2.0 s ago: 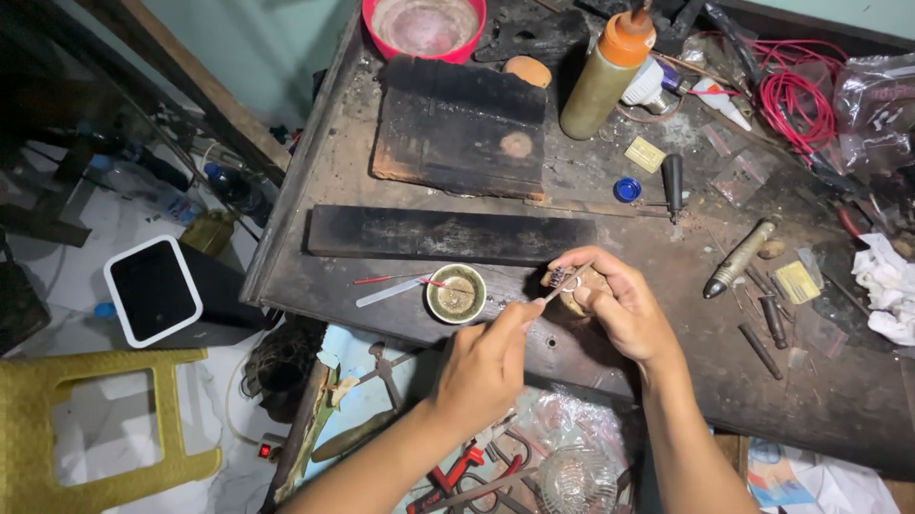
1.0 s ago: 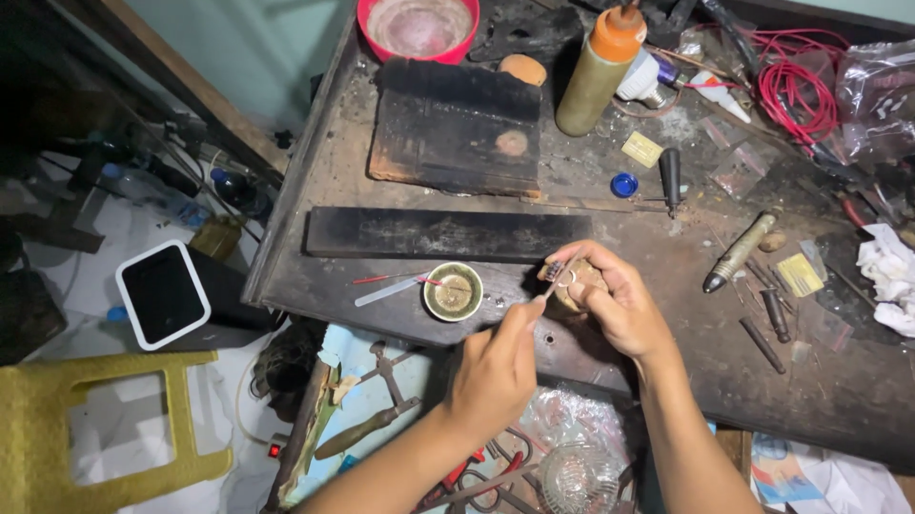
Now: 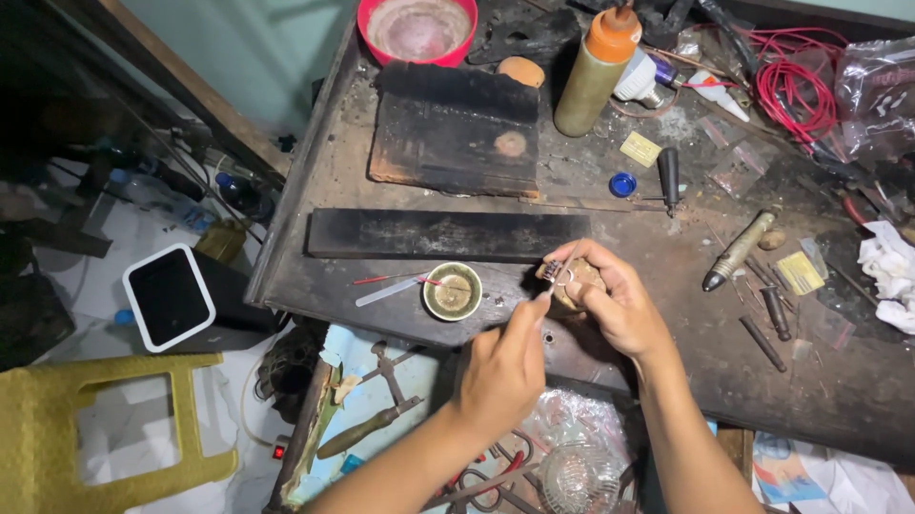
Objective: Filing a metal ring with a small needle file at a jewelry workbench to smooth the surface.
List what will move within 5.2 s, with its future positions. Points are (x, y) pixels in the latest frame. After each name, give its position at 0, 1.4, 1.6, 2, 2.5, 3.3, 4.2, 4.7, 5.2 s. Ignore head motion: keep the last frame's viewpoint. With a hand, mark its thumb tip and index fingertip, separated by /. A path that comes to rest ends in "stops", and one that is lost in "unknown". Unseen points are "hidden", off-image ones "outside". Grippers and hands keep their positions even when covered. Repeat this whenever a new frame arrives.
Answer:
metal ring: (558, 273) (559, 272) (582, 269) (613, 316) (631, 338) (579, 264) (562, 271) stops
red-handled needle file: (550, 290) (549, 290) (500, 300) (537, 328) (546, 332) (521, 296) (536, 290) stops
left hand: (540, 328)/(549, 302) (525, 328)/(536, 301) (477, 350)/(488, 321) (503, 371)/(513, 348) (512, 372)/(519, 350) (489, 323)/(502, 310) (501, 324)/(522, 303) (499, 333)/(517, 312) (499, 326)/(522, 303)
right hand: (569, 281)/(551, 263) (571, 285)/(551, 261) (579, 287)/(587, 257) (598, 334)/(647, 313) (605, 352)/(668, 331) (578, 278)/(575, 244) (572, 277)/(557, 258) stops

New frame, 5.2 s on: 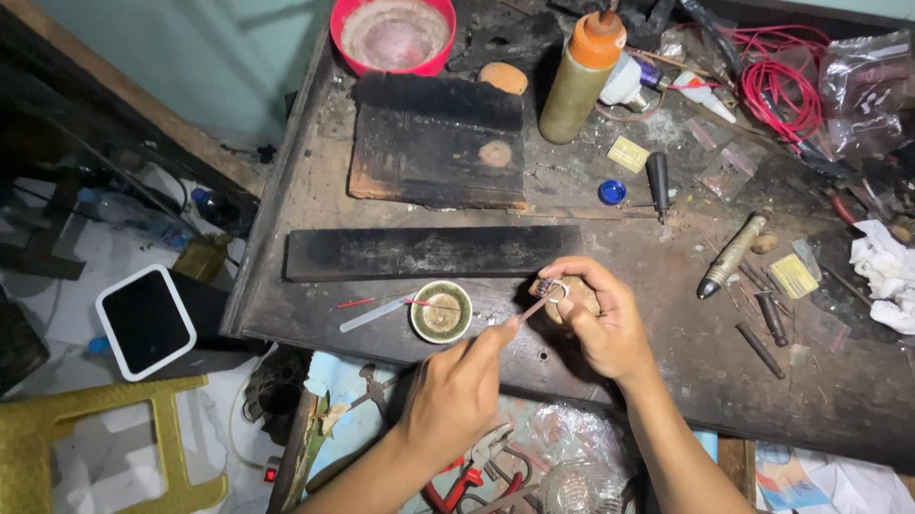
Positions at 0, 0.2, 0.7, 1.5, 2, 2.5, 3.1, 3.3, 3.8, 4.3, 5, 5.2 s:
left hand: (489, 352)/(513, 327) (489, 352)/(513, 327) (484, 362)/(505, 337) (492, 355)/(513, 327) (485, 370)/(506, 343) (494, 357)/(514, 330) (501, 353)/(519, 324) (493, 371)/(513, 341) (499, 365)/(520, 332) (500, 356)/(520, 328) (506, 352)/(524, 322) (499, 369)/(519, 341)

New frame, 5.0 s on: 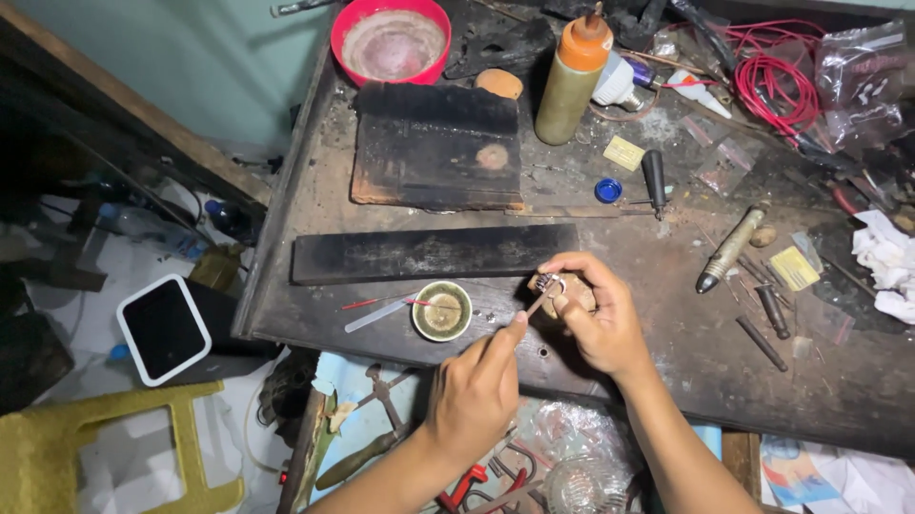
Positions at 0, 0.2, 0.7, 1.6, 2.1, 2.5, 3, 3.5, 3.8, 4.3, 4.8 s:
metal ring: (550, 284) (549, 283) (581, 298) (610, 339) (606, 336) (560, 281) (551, 282) stops
red-handled needle file: (532, 308) (527, 322) (514, 335) (529, 331) (525, 339) (505, 314) (526, 305) stops
left hand: (504, 347)/(522, 318) (498, 363)/(516, 336) (490, 370)/(499, 344) (502, 368)/(513, 340) (503, 374)/(510, 343) (462, 341)/(478, 325) (477, 344)/(509, 313) (479, 333)/(511, 304) (482, 330)/(513, 304) (474, 340)/(504, 316) (478, 340)/(509, 311)
right hand: (560, 294)/(547, 271) (557, 291)/(544, 269) (573, 311)/(598, 288) (586, 354)/(646, 327) (581, 351)/(638, 324) (558, 294)/(555, 259) (555, 293)/(545, 268) stops

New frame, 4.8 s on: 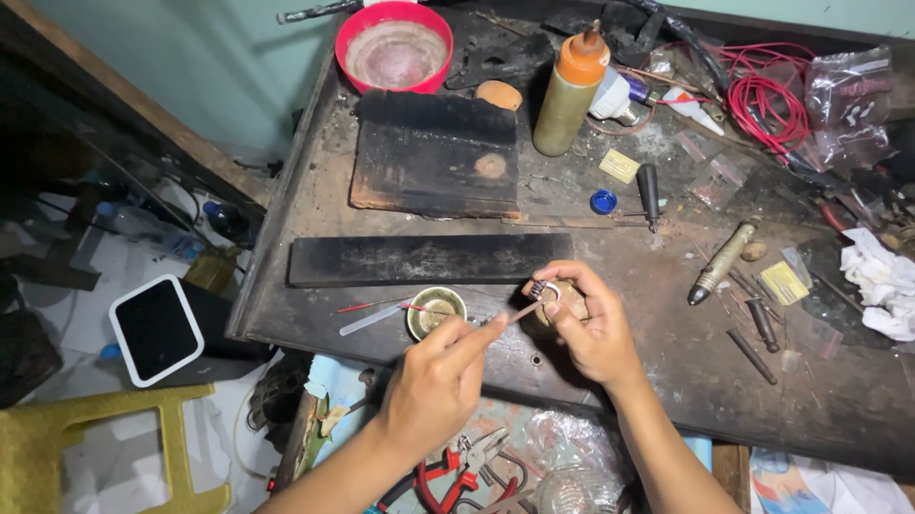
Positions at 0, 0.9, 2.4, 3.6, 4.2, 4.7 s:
metal ring: (545, 290) (586, 311) (586, 311) (586, 324) (588, 320) (576, 322)
red-handled needle file: (519, 314) (506, 336) (519, 343) stops
left hand: (473, 345)/(504, 317) (478, 367)/(494, 344) (491, 372)/(504, 351) stops
right hand: (551, 302)/(540, 279) (576, 328)/(608, 308) (578, 334)/(597, 301) (582, 339)/(593, 310) (583, 342)/(601, 317) (576, 340)/(607, 307)

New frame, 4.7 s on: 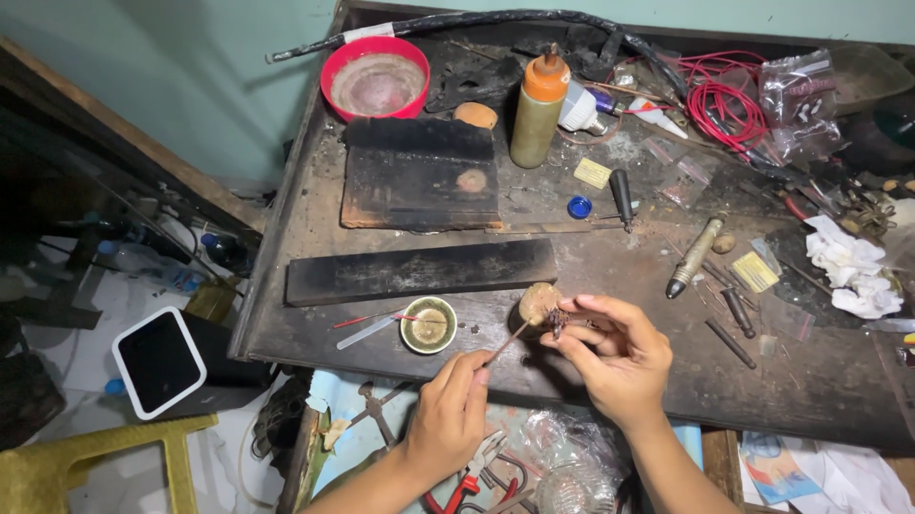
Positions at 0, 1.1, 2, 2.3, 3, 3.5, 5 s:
metal ring: (556, 321) (557, 324) (563, 324) (567, 328) (571, 326) (596, 316) (575, 317)
red-handled needle file: (505, 346) (506, 345) (503, 346) (503, 347) (488, 366) (486, 382) (489, 373)
left hand: (479, 375)/(492, 356) (481, 374)/(492, 355) (481, 375)/(491, 354) (481, 376)/(490, 353) (489, 386)/(488, 353) (500, 400)/(493, 357) (430, 482)/(455, 470)
right hand: (557, 338)/(582, 304) (545, 346)/(572, 310) (545, 345)/(580, 309) (545, 342)/(581, 309) (547, 339)/(576, 310) (580, 320)/(606, 314) (565, 328)/(593, 298)

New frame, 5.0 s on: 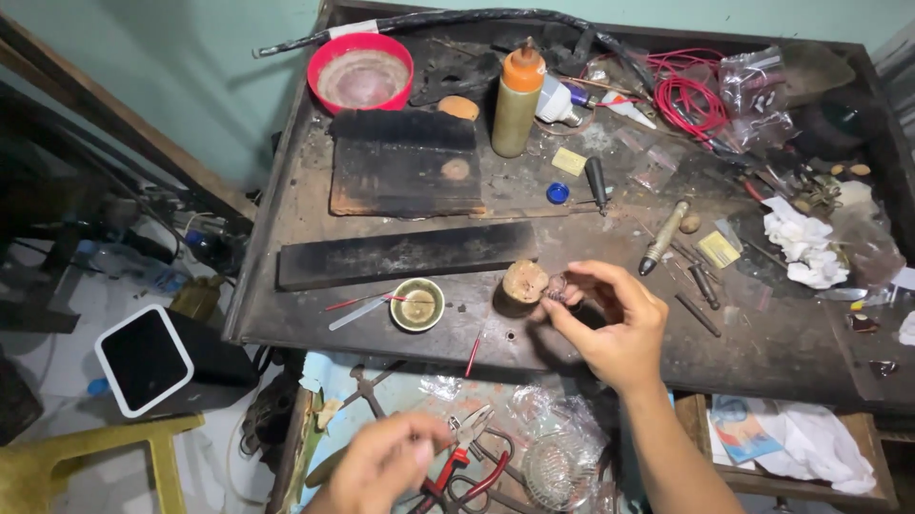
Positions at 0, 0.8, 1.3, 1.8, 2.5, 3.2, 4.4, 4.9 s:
large flat metal file: hidden (525, 329) (531, 327) (536, 306) (538, 289) (542, 264) (537, 300) (542, 268)
left hand: (424, 448)/(447, 438) (511, 385)/(507, 347) (527, 389)/(528, 358) (532, 362)/(547, 379) (532, 349)/(538, 323) (535, 316)/(541, 290) (533, 358)/(547, 340) (534, 324)/(540, 297)
right hand: (546, 300)/(571, 270) (543, 320)/(555, 305) stops

